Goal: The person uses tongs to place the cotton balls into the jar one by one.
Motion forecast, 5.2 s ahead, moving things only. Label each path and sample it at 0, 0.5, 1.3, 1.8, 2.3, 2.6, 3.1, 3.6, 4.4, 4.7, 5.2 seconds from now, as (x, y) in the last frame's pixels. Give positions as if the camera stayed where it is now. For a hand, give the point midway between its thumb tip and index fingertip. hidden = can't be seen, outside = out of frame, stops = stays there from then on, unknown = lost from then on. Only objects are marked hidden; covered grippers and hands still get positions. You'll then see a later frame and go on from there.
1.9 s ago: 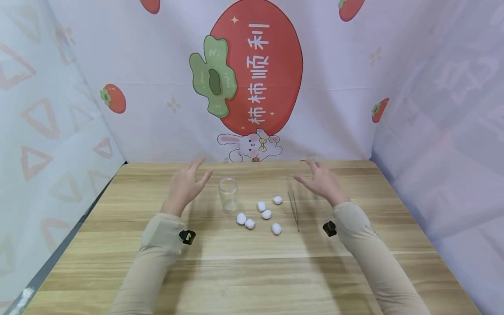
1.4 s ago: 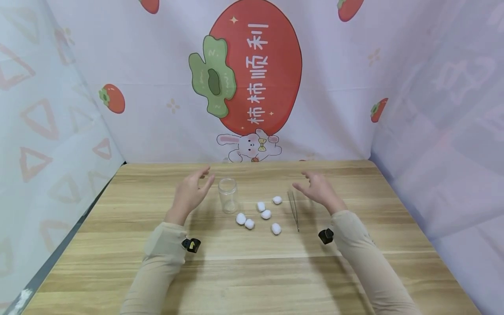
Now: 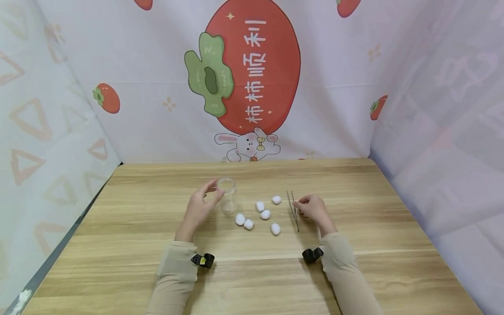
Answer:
left hand: (220, 186) (226, 191) (228, 195) stops

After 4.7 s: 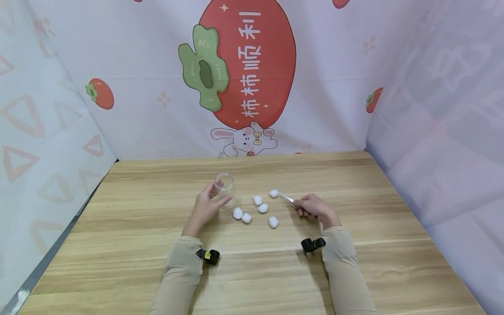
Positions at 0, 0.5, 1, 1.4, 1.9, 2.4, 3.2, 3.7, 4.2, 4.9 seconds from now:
metal tweezers: (294, 202) (292, 202) (291, 202) (289, 203) (291, 199) (290, 196) (279, 194) (277, 191) (273, 187) (269, 184)
white cotton ball: (273, 193) (273, 193) (272, 193) (271, 193) (272, 191) (271, 187) (260, 185) (257, 181) (253, 177) (248, 174)
right hand: (295, 207) (293, 206) (292, 206) (291, 207) (294, 204) (294, 202) (284, 201) (282, 199) (278, 194) (274, 191)

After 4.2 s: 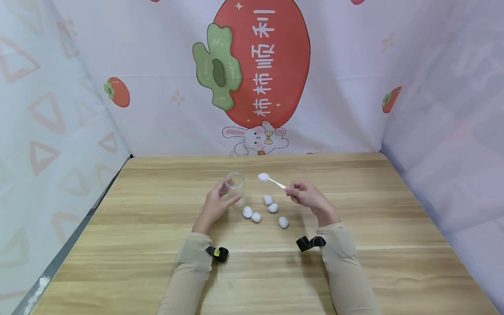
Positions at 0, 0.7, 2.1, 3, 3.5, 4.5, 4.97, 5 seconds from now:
metal tweezers: (283, 187) (279, 185) (259, 183) (256, 186) (259, 186) (277, 189) (285, 193) (286, 193)
white cotton ball: (264, 177) (259, 173) (239, 175) (238, 196) stops
right hand: (288, 195) (284, 191) (265, 189) (262, 193) (266, 194) (284, 197) (291, 200) (292, 201)

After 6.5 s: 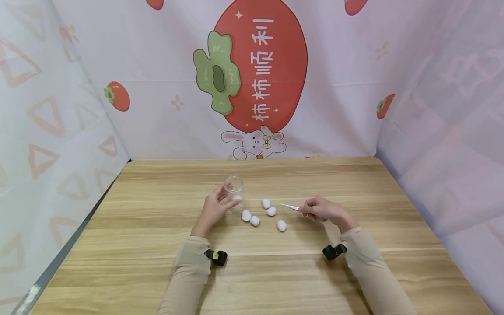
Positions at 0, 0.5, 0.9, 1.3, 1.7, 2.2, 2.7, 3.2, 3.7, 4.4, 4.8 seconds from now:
metal tweezers: (298, 208) (300, 217) (301, 220) (302, 223) (299, 226) (299, 226) (297, 222) (296, 218) (294, 212) (289, 203) (289, 201)
white cotton ball: (281, 226) (281, 226) (281, 226) (281, 226) (281, 226) (280, 225) (279, 222) (277, 217) (274, 210) (269, 197) (270, 194)
right hand: (304, 214) (307, 223) (308, 225) (308, 228) (307, 231) (307, 228) (306, 227) (304, 223) (301, 218) (294, 209) (294, 207)

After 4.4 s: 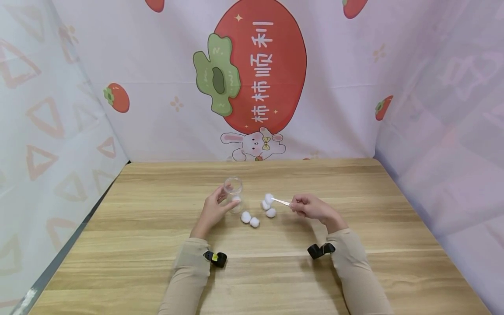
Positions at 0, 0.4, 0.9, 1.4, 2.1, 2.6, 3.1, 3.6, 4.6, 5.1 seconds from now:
metal tweezers: (288, 204) (289, 202) (286, 199) (283, 195) (274, 190) (269, 189) (264, 188) (260, 187) (255, 188) (253, 188)
white cotton ball: (269, 199) (270, 195) (267, 191) (264, 188) (255, 183) (249, 182) (244, 182) (239, 181) (236, 183) (238, 206)
right hand: (294, 210) (293, 209) (290, 205) (288, 201) (279, 197) (273, 195) (268, 194) (264, 193) (258, 195) (257, 195)

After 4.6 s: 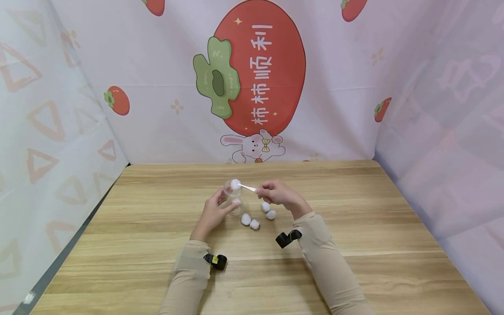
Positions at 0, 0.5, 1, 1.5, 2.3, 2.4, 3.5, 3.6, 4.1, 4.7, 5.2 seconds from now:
metal tweezers: (255, 190) (253, 190) (253, 191) (260, 195) (268, 199) (269, 199) (284, 205) (285, 205) (287, 207) (286, 209) (282, 210)
white cotton ball: (235, 185) (238, 208) stops
right hand: (258, 196) (257, 197) (258, 198) (265, 202) (272, 206) (273, 206) (285, 210) (286, 210) (289, 214) stops

